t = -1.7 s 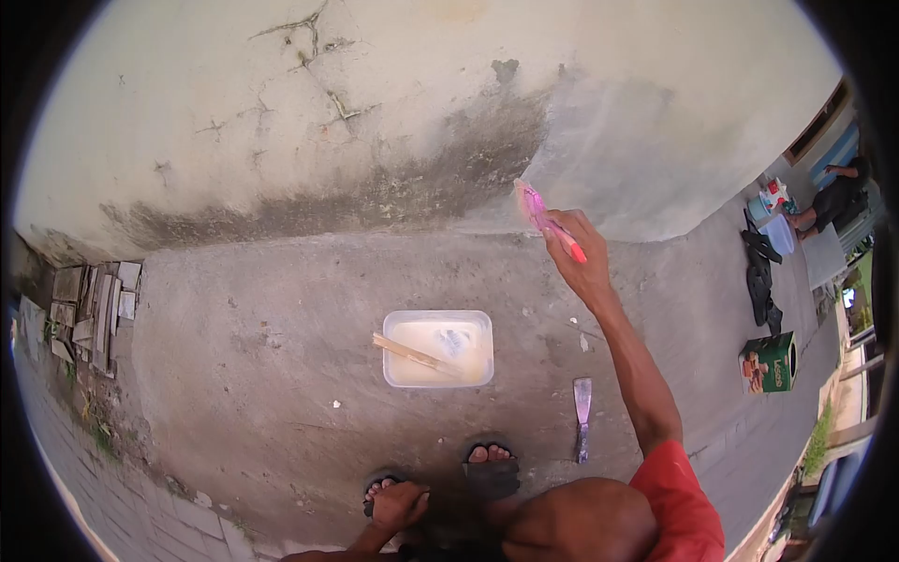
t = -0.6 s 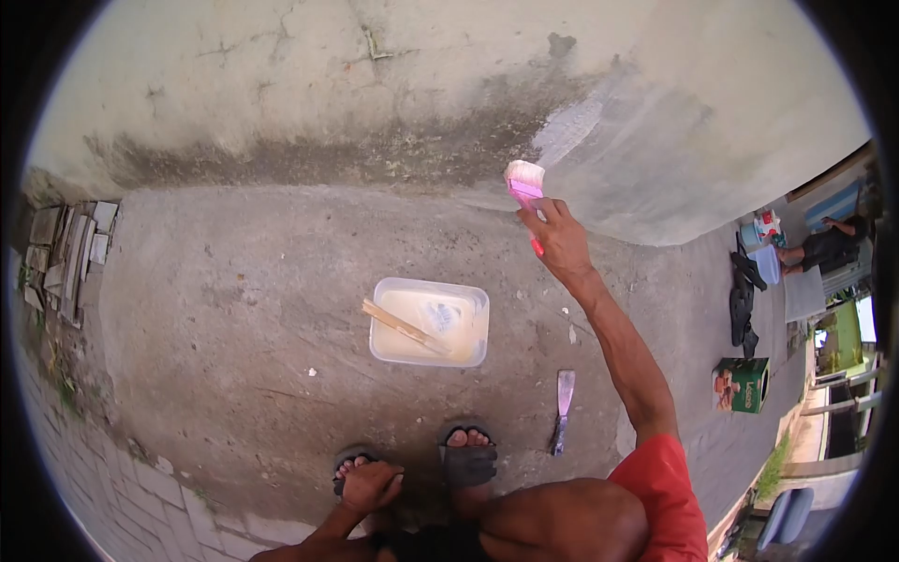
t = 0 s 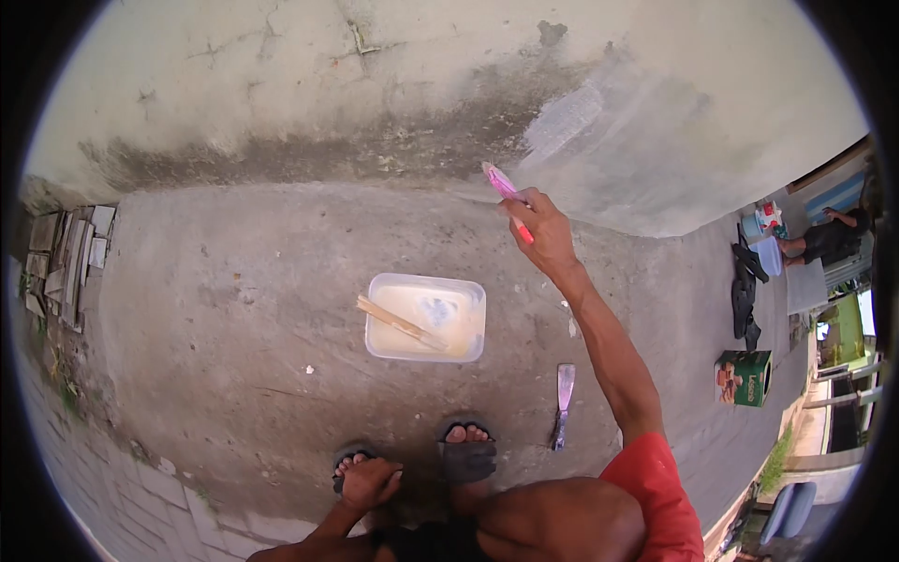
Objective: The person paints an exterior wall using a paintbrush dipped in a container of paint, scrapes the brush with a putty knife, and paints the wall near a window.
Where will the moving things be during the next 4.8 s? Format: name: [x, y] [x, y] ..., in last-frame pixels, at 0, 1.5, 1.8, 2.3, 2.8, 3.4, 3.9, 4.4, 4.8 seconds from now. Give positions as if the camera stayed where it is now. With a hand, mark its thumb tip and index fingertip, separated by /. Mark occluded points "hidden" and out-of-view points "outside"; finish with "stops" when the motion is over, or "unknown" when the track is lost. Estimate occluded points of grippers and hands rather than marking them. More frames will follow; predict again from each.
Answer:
pink paintbrush with red handle tip: [508, 197] [643, 84] [624, 109] [646, 92] [636, 34] [640, 76] [603, 109] [454, 317] [461, 316]
left hand: [399, 476]/[399, 469] [400, 476]/[400, 469] [400, 477]/[399, 469] [398, 477]/[392, 471] [397, 478]/[396, 472] [398, 479]/[396, 473] [398, 477]/[398, 469] [397, 475]/[396, 466] [358, 334]/[341, 311]
right hand: [516, 221]/[504, 208] [648, 124]/[637, 106] [632, 131]/[622, 121] [651, 111]/[643, 94] [638, 49]/[637, 37] [657, 105]/[642, 92] [606, 148]/[596, 133] [458, 321]/[458, 307] [471, 318]/[469, 307]

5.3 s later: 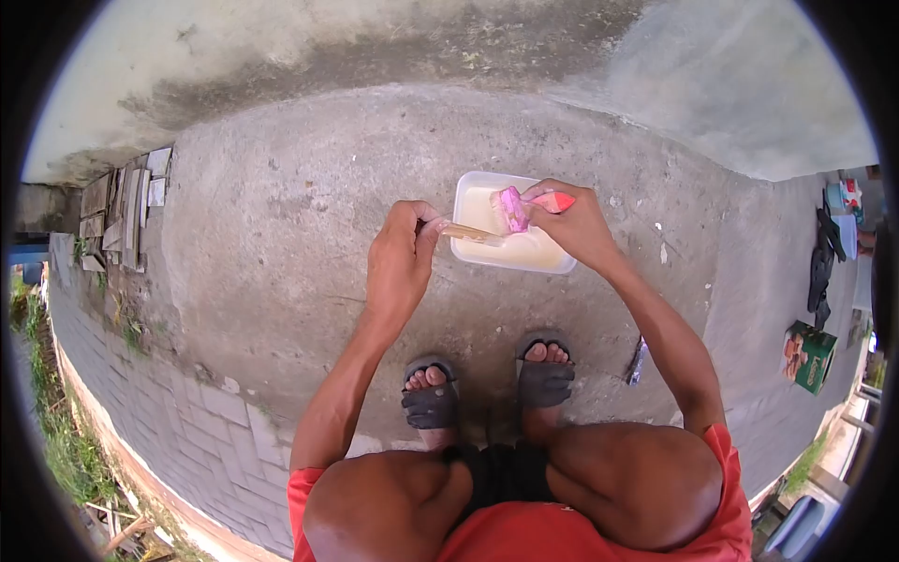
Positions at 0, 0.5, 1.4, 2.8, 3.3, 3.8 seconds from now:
pink paintbrush with red handle tip: [524, 208] [545, 219] [574, 235] hidden hidden hidden
wooden stirring stick: [468, 233] [464, 220] [466, 194] [479, 208] stops
left hand: [435, 226]/[429, 219] [450, 212]/[439, 206] [432, 157]/[425, 159] outside unknown
right hand: [534, 208]/[530, 197] [555, 221]/[555, 216] [580, 240]/[580, 233] unknown

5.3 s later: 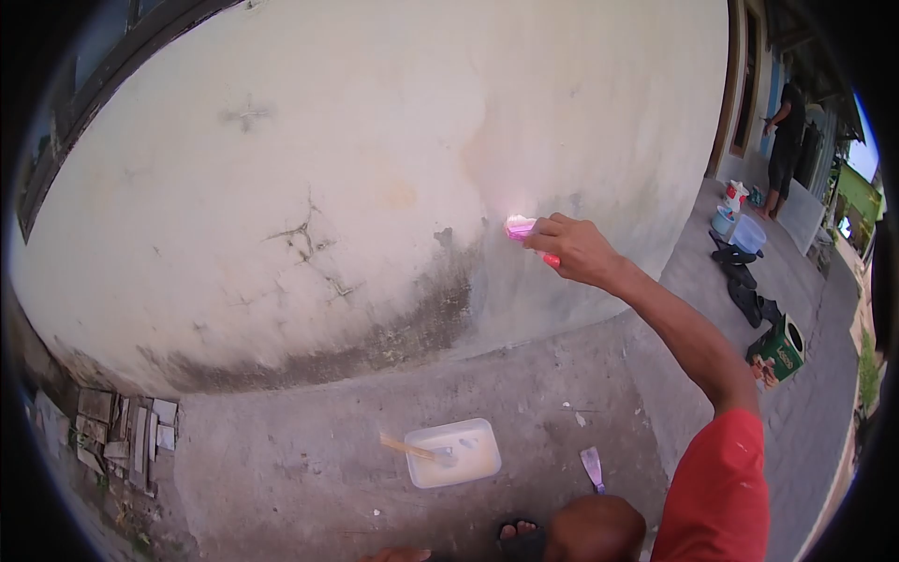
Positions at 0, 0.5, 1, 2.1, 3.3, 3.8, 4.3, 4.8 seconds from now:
pink paintbrush with red handle tip: [528, 236] [525, 71] hidden [478, 217] [468, 278] [475, 302] [470, 436] [466, 448]
right hand: [548, 237]/[532, 232] [546, 61]/[526, 51] unknown

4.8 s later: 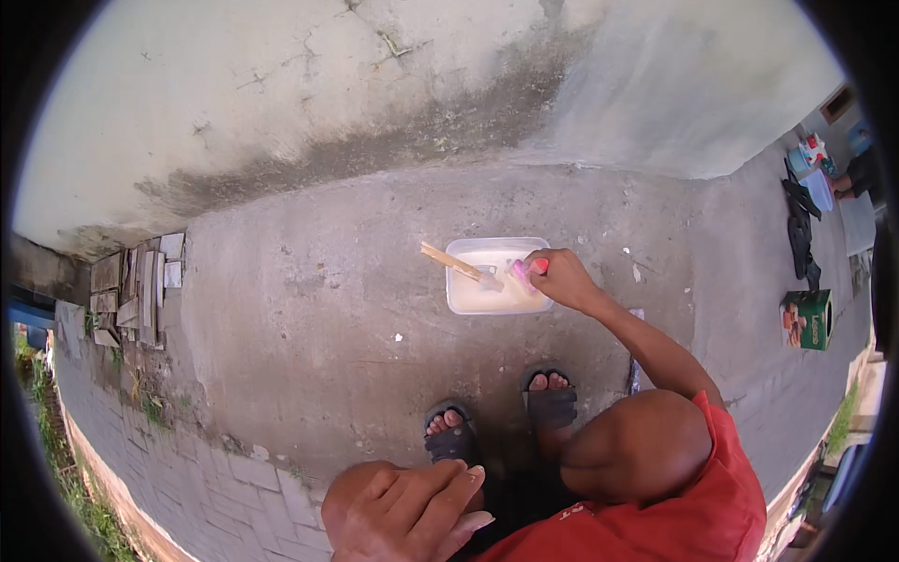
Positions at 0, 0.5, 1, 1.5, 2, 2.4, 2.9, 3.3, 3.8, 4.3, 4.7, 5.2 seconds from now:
pink paintbrush with red handle tip: [524, 273] [580, 232] outside outside [569, 95] [576, 84] [615, 49] [553, 162] [549, 156] outside [604, 109] hidden
right hand: [531, 272]/[529, 267] [599, 231]/[593, 221] [627, 17]/outside outside [587, 116]/[570, 101] [585, 119]/[571, 106] [619, 91]/[608, 73] [564, 179]/[554, 168] [554, 184]/[547, 174] outside [610, 140]/[601, 133] unknown

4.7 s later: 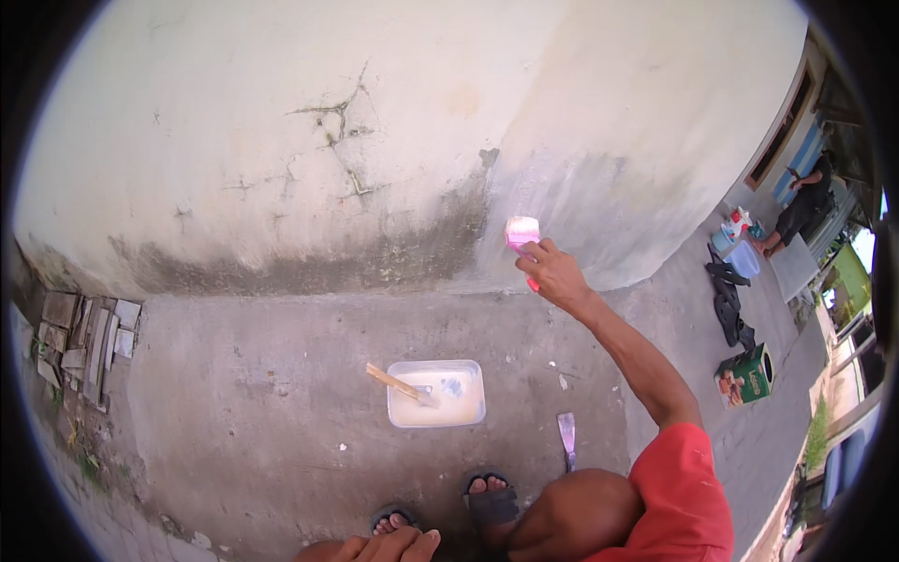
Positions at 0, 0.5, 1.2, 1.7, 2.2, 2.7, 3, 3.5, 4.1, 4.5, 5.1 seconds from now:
pink paintbrush with red handle tip: [525, 246] [583, 39] outside outside [612, 150] [592, 156] [543, 293] [456, 381] [471, 383] [486, 387] [491, 390]
left hand: outside/[432, 537] [444, 556]/[436, 523] [434, 552]/[429, 517] [429, 551]/[423, 515] [429, 555]/[424, 517] [439, 549]/[430, 515] outside/[420, 532] [435, 560]/[413, 527] [386, 560]/[370, 527] [301, 522]/[300, 518] [314, 510]/[312, 505]
right hand: [531, 272]/[522, 267] [599, 65]/[582, 54] outside outside [622, 162]/[616, 157] [603, 184]/[592, 172] [547, 304]/[546, 290] [461, 384]/[458, 379] [478, 385]/[478, 377] [493, 389]/[492, 384] [500, 391]/[496, 388]

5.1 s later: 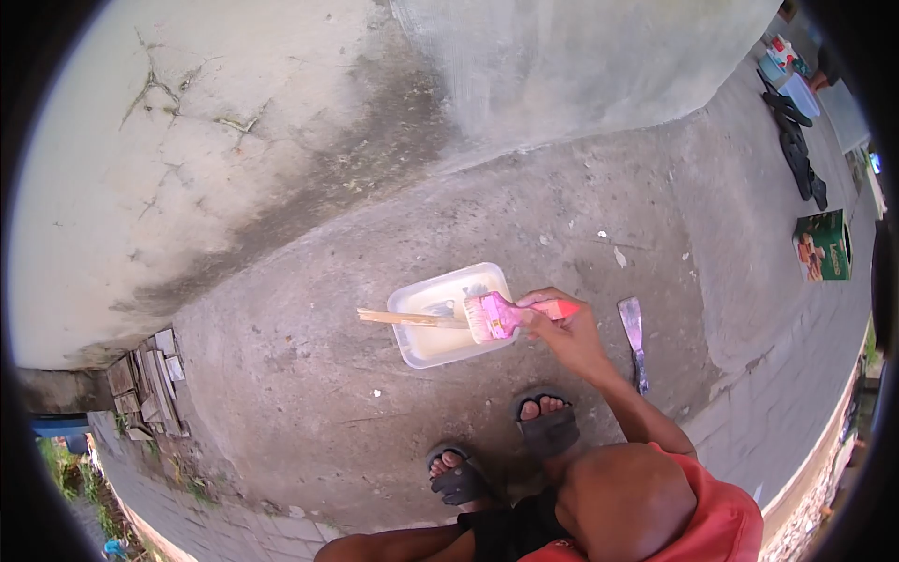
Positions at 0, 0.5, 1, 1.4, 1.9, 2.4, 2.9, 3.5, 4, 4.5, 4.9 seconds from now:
pink paintbrush with red handle tip: [511, 313] [511, 307] [507, 308] [508, 307] [509, 304] [509, 306] [508, 307] [512, 315] [542, 288] [625, 148] [614, 152]
left hand: [345, 493]/[347, 483] [348, 494]/[348, 483] [349, 495]/[349, 483] [349, 493]/[350, 482] [350, 492]/[350, 480] [352, 491]/[350, 478] [349, 483]/[348, 471] [348, 470]/[346, 457] [343, 463]/[342, 449] [338, 434]/[335, 416] [323, 476]/[320, 462]
right hand: [524, 314]/[520, 306] [524, 309]/[518, 303] [520, 307]/[517, 300] [522, 307]/[518, 298] [524, 304]/[519, 295] [524, 306]/[518, 297] [523, 311]/[517, 300] [565, 314]/[548, 306] [579, 313]/[555, 297] [620, 162]/[622, 152] [606, 170]/[605, 155]

